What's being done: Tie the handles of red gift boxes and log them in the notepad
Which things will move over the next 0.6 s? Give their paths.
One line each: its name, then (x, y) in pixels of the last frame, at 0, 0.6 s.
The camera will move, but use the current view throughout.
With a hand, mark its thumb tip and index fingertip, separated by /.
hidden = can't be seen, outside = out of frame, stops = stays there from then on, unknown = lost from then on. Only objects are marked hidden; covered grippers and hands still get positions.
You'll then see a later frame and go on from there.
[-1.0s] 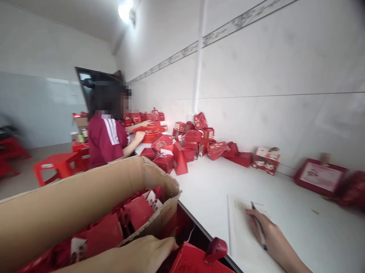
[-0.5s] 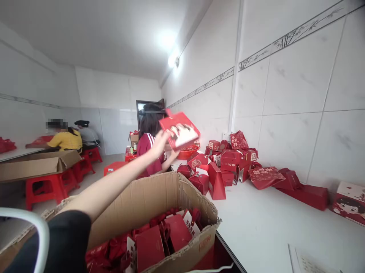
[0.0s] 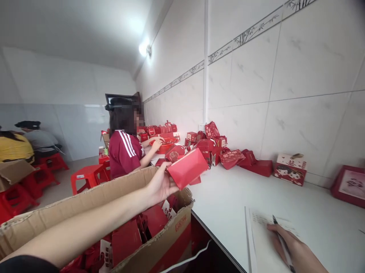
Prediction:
red gift box with cartoon couple print: (187, 168) (204, 199)
left hand: (174, 163)/(179, 165) (188, 183)/(195, 192)

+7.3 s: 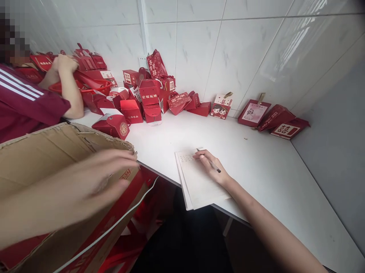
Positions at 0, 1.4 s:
black and clear pen: (209, 161) (214, 146)
left hand: (126, 188)/(139, 171) (187, 188)/(191, 180)
right hand: (201, 156)/(195, 155) (195, 149)/(202, 155)

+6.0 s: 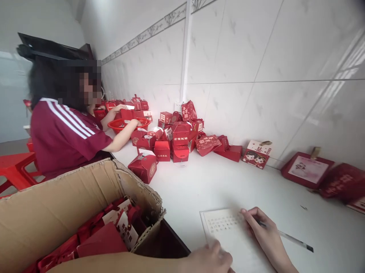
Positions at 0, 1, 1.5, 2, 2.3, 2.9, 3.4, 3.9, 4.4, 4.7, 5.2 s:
black and clear pen: (282, 234) (270, 227) (277, 225) stops
white lined notepad: (234, 243) (234, 243) (234, 243) (234, 243) (234, 243) outside outside stops
left hand: (223, 269)/(225, 268) outside/(223, 269) unknown
right hand: (243, 209)/(250, 223) (284, 243)/(274, 237) unknown

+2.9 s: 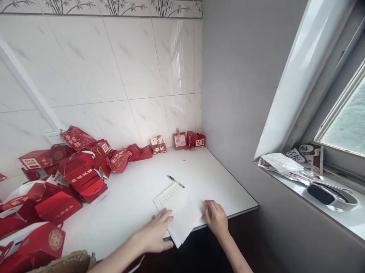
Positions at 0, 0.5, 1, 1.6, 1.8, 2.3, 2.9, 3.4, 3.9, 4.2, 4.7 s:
red gift box with ribbon bow: (199, 140) (199, 140) (199, 140) (199, 140) (199, 140) (199, 140) (199, 140) (199, 140) (199, 140) (200, 140) (204, 151)
right hand: (208, 206)/(205, 207) (213, 215)/(210, 216) (212, 218)/(210, 218) (211, 218)/(209, 220) (209, 216)/(208, 219) (204, 210)/(205, 216) (204, 204)/(204, 212) (202, 211)/(198, 213) (199, 147)/(203, 144) (194, 143)/(199, 138) (201, 151)/(208, 142)

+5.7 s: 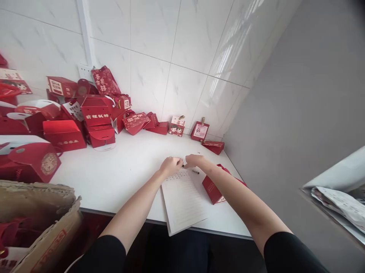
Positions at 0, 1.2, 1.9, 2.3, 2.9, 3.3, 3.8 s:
black and clear pen: (190, 169) (199, 164) (202, 162) stops
white lined notepad: (182, 201) (182, 201) (182, 201) (182, 201) (182, 201) (169, 185) (164, 159)
red gift box with ribbon bow: (217, 187) (217, 187) (216, 179) (213, 183) (216, 181) (216, 185) (204, 187)
left hand: (183, 161)/(178, 168) (199, 166)/(199, 167) (196, 159)/(190, 164) (204, 168)/(200, 175) (180, 154)/(174, 158) (168, 207)/(175, 190) (201, 165)/(199, 169)
right hand: (185, 168)/(187, 166) (208, 159)/(209, 167) (229, 178)/(238, 184) (227, 177)/(230, 182) (259, 158)/(247, 165) (222, 184)/(211, 172) (205, 178)/(203, 176)

